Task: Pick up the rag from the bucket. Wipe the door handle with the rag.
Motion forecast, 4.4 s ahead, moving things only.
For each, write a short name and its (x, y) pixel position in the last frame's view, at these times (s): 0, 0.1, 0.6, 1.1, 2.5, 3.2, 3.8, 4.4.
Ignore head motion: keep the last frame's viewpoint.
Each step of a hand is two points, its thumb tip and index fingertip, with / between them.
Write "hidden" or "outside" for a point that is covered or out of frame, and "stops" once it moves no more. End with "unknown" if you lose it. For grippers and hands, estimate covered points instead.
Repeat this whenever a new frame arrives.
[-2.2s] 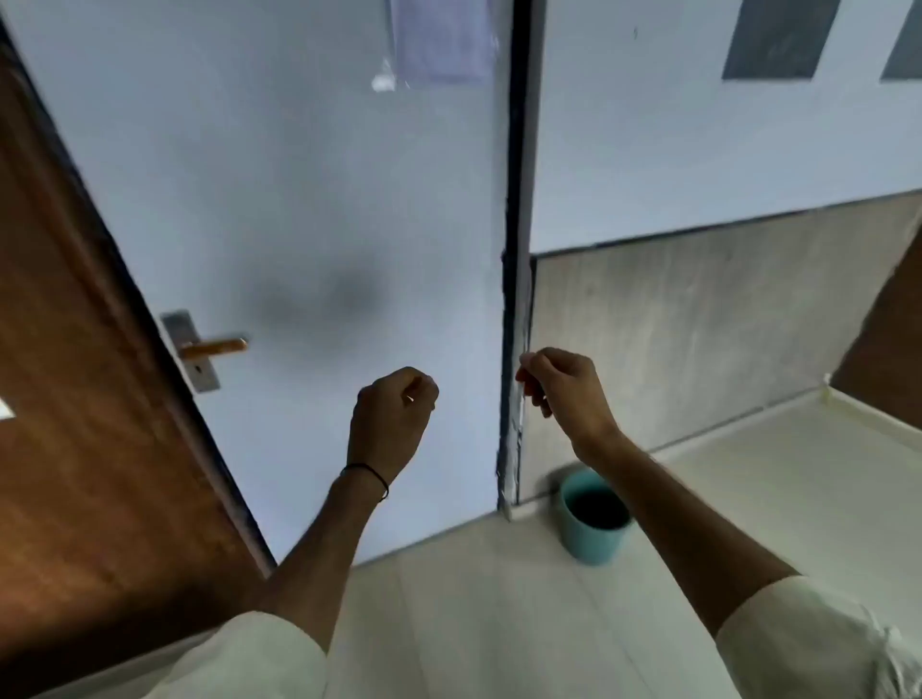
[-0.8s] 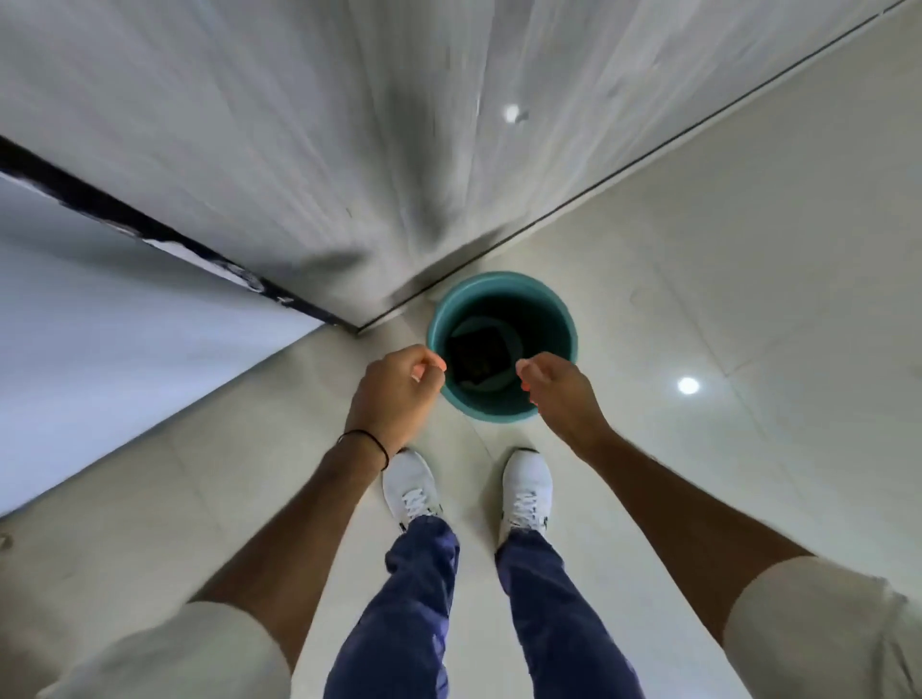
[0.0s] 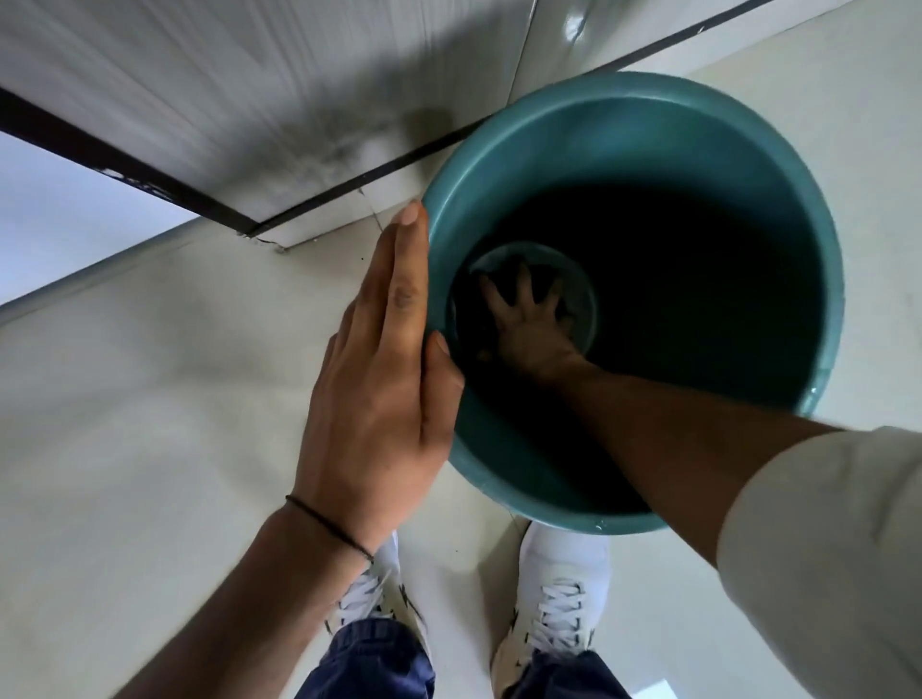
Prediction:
dark brown plaid rag: (507, 293) (506, 295) (618, 398) hidden hidden hidden hidden hidden
left hand: (425, 335)/(398, 219) (425, 334)/(401, 219) (415, 369)/(369, 233) unknown
right hand: (476, 353)/(482, 279) (480, 331)/(477, 284) (590, 384)/(564, 282) unknown

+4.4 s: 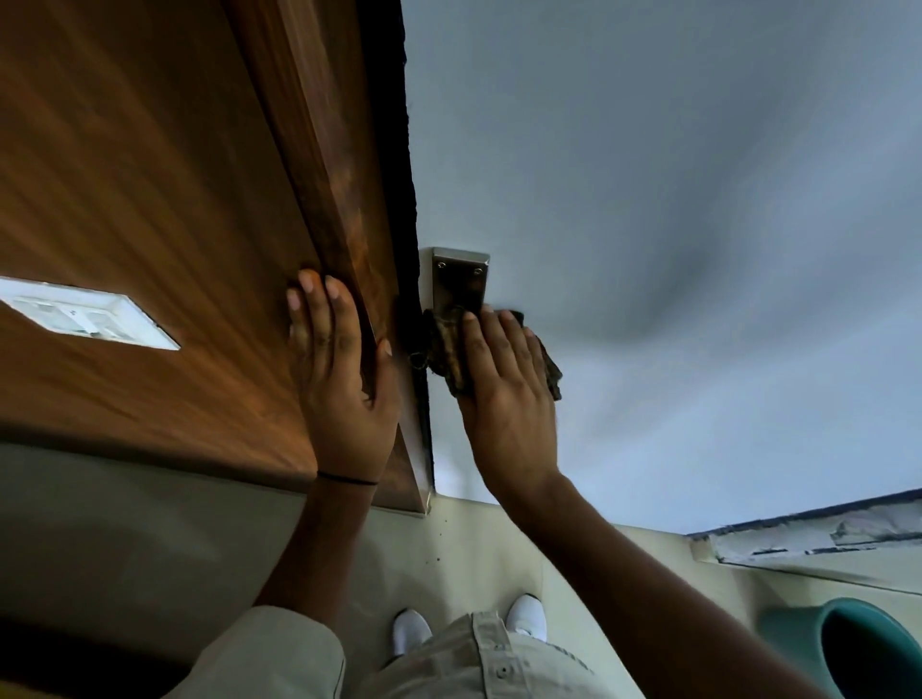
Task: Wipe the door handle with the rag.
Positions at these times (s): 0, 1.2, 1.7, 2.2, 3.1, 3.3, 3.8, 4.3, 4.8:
dark brown plaid rag: (475, 349) (484, 358) (505, 369) (559, 366) (500, 399) (496, 403) (472, 383) (509, 401) (594, 418)
right hand: (467, 370)/(479, 319) (485, 373)/(487, 324) (518, 383)/(523, 336) (563, 393)/(546, 367) (513, 393)/(507, 366) (501, 394)/(493, 367) (480, 384)/(471, 355) (523, 394)/(511, 360) (603, 413)/(584, 390)

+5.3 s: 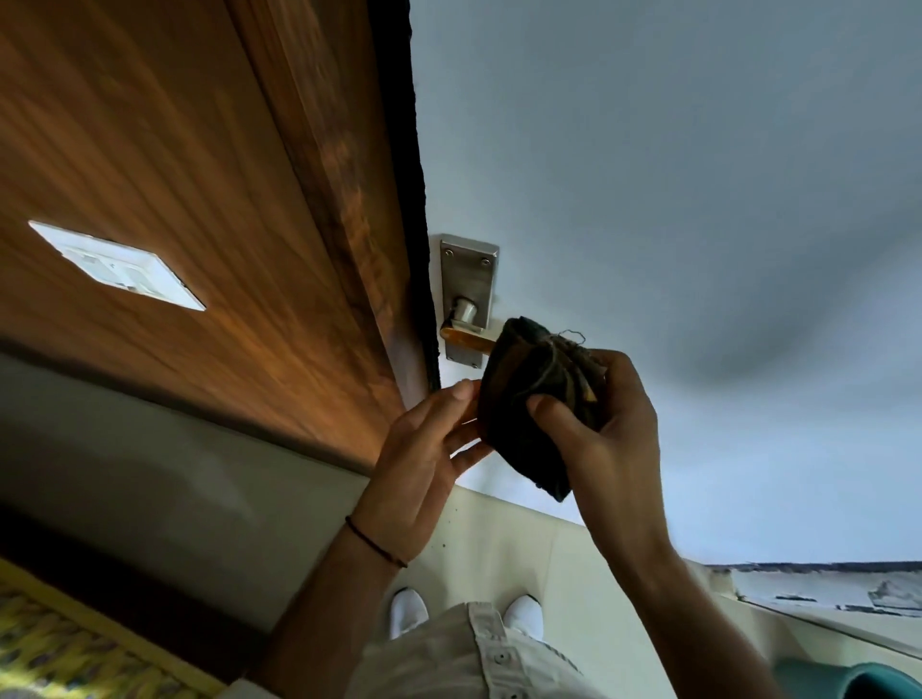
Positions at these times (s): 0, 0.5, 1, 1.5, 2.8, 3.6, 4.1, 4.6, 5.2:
dark brown plaid rag: (537, 399) (462, 417) (451, 420) (508, 366) (501, 335) (525, 362) (480, 334) (484, 342) (485, 333)
left hand: (467, 389)/(489, 384) (452, 419)/(472, 388) (431, 408)/(444, 384) (477, 366)/(457, 349) (443, 317)/(430, 327) (483, 343)/(490, 334) (418, 318)/(408, 320) (454, 362)/(442, 362) (410, 303)/(411, 323)
right hand: (543, 405)/(556, 373) (495, 399)/(515, 385) (558, 354)/(548, 360) (558, 350)/(561, 371) (560, 351)/(553, 363) (580, 351)/(552, 355) (570, 351)/(557, 367) stops

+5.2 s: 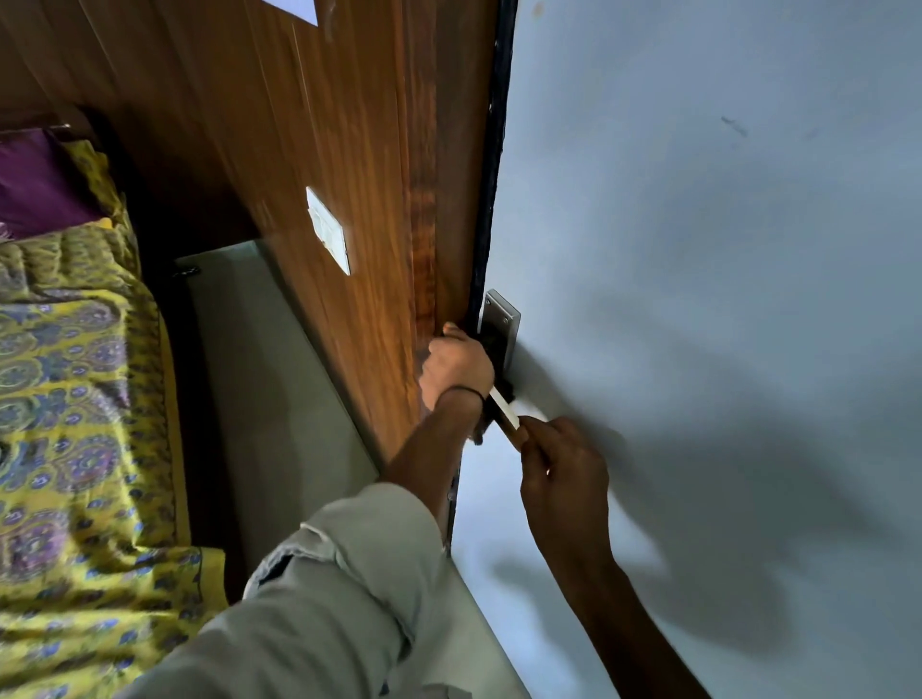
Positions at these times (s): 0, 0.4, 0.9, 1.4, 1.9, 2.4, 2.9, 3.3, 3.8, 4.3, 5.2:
dark brown plaid rag: (493, 386) (510, 409) (536, 441) (479, 341) (513, 390) (528, 432) (491, 386) (528, 431) (493, 357) (517, 417) (494, 428)
right hand: (531, 436)/(516, 439) (535, 441)/(517, 444) (581, 450)/(560, 483) (587, 456)/(570, 448) (589, 452)/(579, 403) (584, 440)/(577, 408) (601, 452)/(589, 430) (594, 456)/(581, 427) (605, 459)/(586, 434) (600, 461)/(582, 430) (606, 464)/(590, 449)

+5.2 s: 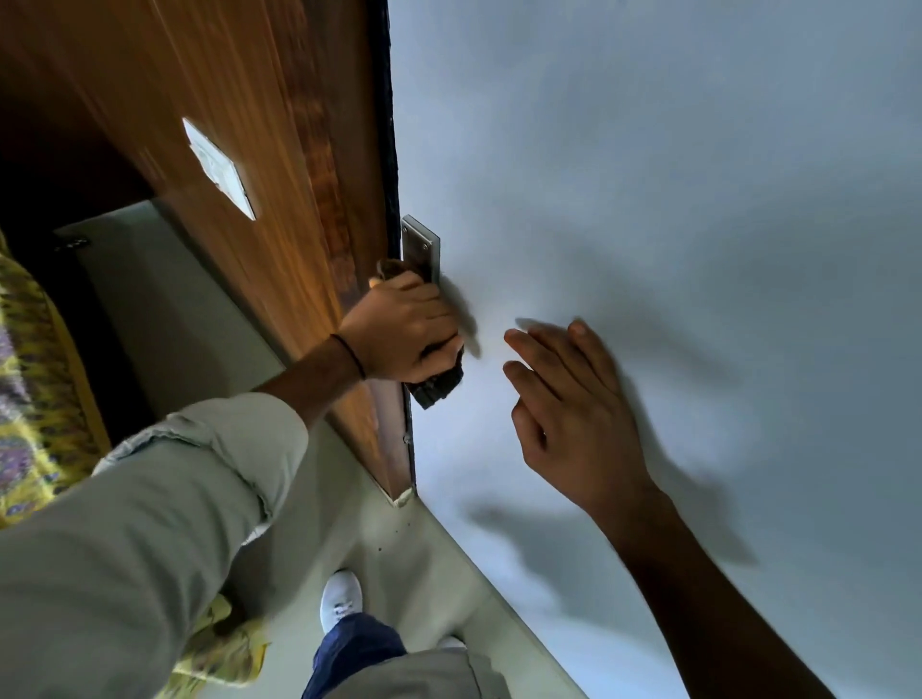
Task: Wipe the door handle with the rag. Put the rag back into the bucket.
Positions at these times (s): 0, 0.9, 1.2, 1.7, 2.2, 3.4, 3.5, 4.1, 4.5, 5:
dark brown plaid rag: (429, 360) (440, 316) (472, 366) (397, 323) (454, 358) (458, 405) (458, 434) outside outside hidden
left hand: (460, 325)/(437, 334) (381, 300)/(395, 322) (421, 336)/(445, 338) (392, 291)/(415, 298) (432, 316)/(455, 320) (466, 392)/(475, 383) (468, 417)/(478, 410) (555, 663)/(566, 625) outside unknown
right hand: (535, 376)/(521, 365) (525, 373)/(510, 361) (524, 372)/(509, 356) (528, 380)/(512, 367) (530, 378)/(509, 365) (482, 447)/(464, 411) (489, 450)/(472, 416) outside outside unknown

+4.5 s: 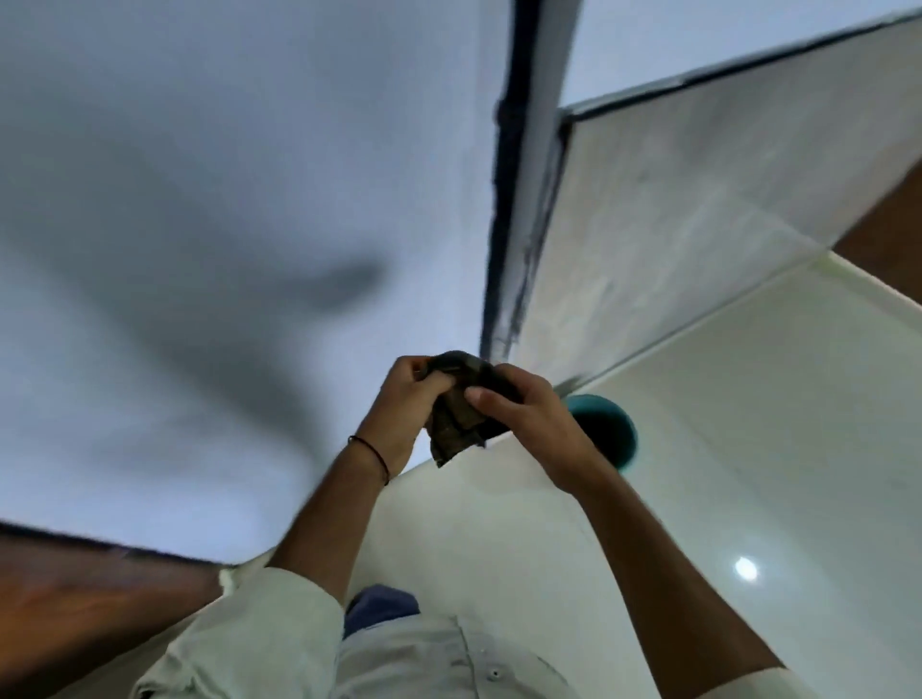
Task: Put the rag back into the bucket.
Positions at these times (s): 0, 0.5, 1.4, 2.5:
dark brown plaid rag: (464, 404) (658, 364) (743, 331) (612, 433)
left hand: (452, 377)/(458, 369) (649, 334)/(621, 351) (744, 324)/(730, 328) (600, 438)/(589, 431)
right hand: (474, 392)/(472, 397) (704, 350)/(705, 360) (778, 334)/(762, 326) (627, 430)/(628, 427)

